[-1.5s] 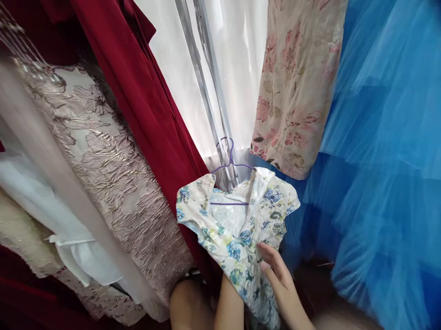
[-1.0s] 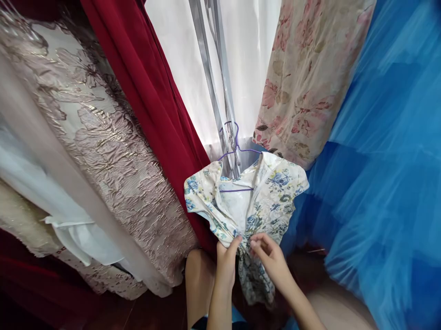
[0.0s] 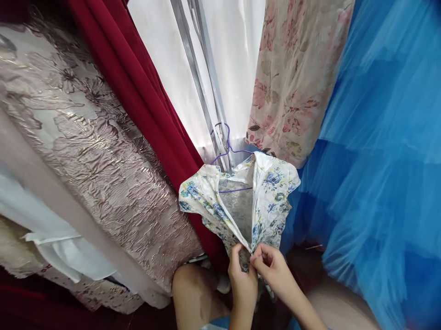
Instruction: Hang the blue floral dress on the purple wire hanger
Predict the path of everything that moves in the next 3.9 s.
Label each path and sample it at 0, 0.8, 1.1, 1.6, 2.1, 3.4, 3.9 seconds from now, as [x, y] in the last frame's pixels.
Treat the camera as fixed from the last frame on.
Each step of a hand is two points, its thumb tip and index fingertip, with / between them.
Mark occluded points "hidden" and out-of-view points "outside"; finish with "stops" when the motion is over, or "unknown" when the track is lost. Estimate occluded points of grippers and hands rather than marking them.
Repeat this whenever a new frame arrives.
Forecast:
blue floral dress: [245, 225] [237, 213] [239, 220] [236, 208] [260, 212] [267, 233] [232, 229]
left hand: [249, 258]/[246, 247] [247, 249]/[249, 250] [227, 184]/[227, 172] [175, 166]/[179, 167] [221, 211]/[221, 215] [225, 239]/[226, 239] [188, 185]/[194, 182]
right hand: [251, 257]/[256, 265] [237, 169]/[238, 175] [239, 174]/[242, 183] [245, 201]/[249, 205] [251, 214]/[250, 216] [274, 165]/[267, 166] [254, 181]/[253, 184]

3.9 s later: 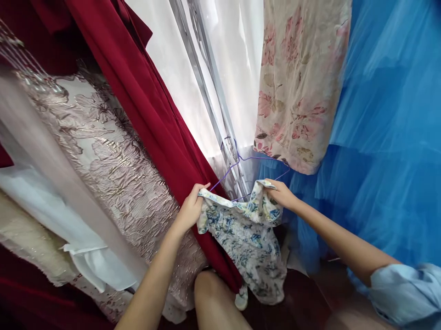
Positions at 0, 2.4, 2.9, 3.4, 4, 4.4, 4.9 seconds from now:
blue floral dress: [248, 238] hidden [233, 241] [235, 245] [255, 230] [251, 233] [248, 226]
right hand: [266, 188]/[266, 192] [282, 308]/[272, 284] [258, 250]/[258, 252] [266, 255]/[271, 272] [272, 260]/[283, 278] [267, 248]/[268, 262] [240, 181]/[236, 188]

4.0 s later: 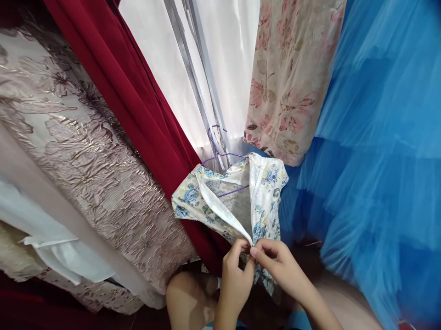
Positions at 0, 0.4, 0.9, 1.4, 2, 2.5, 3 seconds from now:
blue floral dress: [238, 220] [234, 223] [232, 216] [235, 221] [226, 210] [255, 235] [263, 258]
left hand: [253, 252]/[254, 254] [249, 255]/[253, 260] [253, 258]/[254, 262] [220, 179]/[223, 179] [150, 178]/[157, 183] [223, 205]/[225, 211] [247, 230]/[255, 227]
right hand: [252, 248]/[261, 264] [248, 237]/[248, 250] [225, 171]/[221, 179] [226, 179]/[224, 187] [232, 206]/[232, 214] [239, 223]/[239, 220] [249, 230]/[247, 226]

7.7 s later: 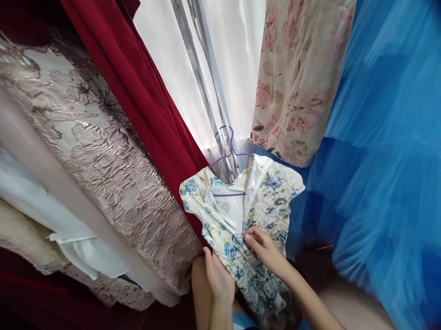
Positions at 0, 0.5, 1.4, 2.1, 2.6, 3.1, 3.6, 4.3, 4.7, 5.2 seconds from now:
blue floral dress: [245, 229] [243, 226] [242, 218] [250, 216] [251, 209] [267, 221] [286, 210] [285, 250] [256, 233] [235, 228]
left hand: [208, 242]/[221, 231] [221, 247]/[210, 239] [255, 254]/[255, 257] [239, 178]/[243, 179] [186, 163]/[190, 172] unknown
right hand: [247, 235]/[245, 239] [257, 244]/[264, 253] [247, 179]/[247, 188] [247, 182]/[248, 188] [247, 205]/[252, 210] [256, 239]/[256, 237] [262, 211]/[273, 187] [278, 206]/[269, 206] [263, 167]/[259, 170] [261, 187]/[260, 193]

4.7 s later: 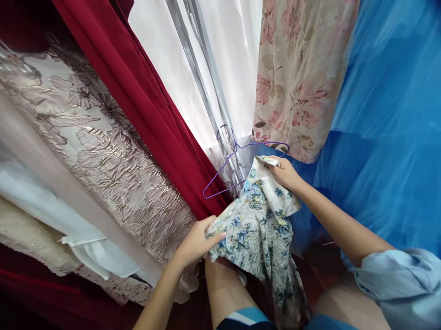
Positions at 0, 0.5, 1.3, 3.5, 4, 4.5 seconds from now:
blue floral dress: [262, 229] [241, 226] [250, 224] hidden [234, 232] [237, 231]
purple wire hanger: [239, 162] [239, 162] [239, 162] hidden hidden [227, 158]
left hand: [219, 231]/[219, 233] [192, 187]/[200, 187] [201, 175]/[209, 171] unknown
right hand: [266, 163]/[262, 167] [265, 183]/[263, 189] [266, 195]/[269, 202] [277, 285]/[266, 276] [267, 255]/[264, 251] [263, 246]/[267, 258]

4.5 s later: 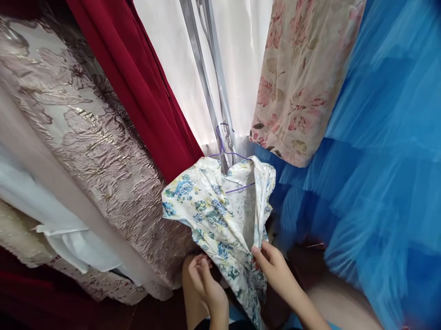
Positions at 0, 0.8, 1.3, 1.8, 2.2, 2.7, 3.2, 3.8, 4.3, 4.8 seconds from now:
blue floral dress: [227, 229] [235, 218] [233, 219] [244, 212] [250, 211] [237, 219] [234, 210] [258, 217] [256, 253] [243, 226]
left hand: [209, 255]/[209, 248] [250, 257]/[251, 265] [255, 251]/[254, 267] [237, 163]/[235, 172] [232, 169]/[232, 174] [225, 176]/[228, 176] [188, 154]/[180, 155] [207, 207]/[208, 208] [247, 221]/[250, 217] [176, 221]/[179, 225]
right hand: [252, 246]/[255, 258] [254, 267]/[252, 262] [251, 254]/[253, 260] [256, 251]/[257, 256] [249, 228]/[248, 228] [231, 174]/[230, 179] [241, 188]/[243, 195] [253, 228]/[251, 227] [251, 212]/[245, 211] [252, 173]/[249, 175]

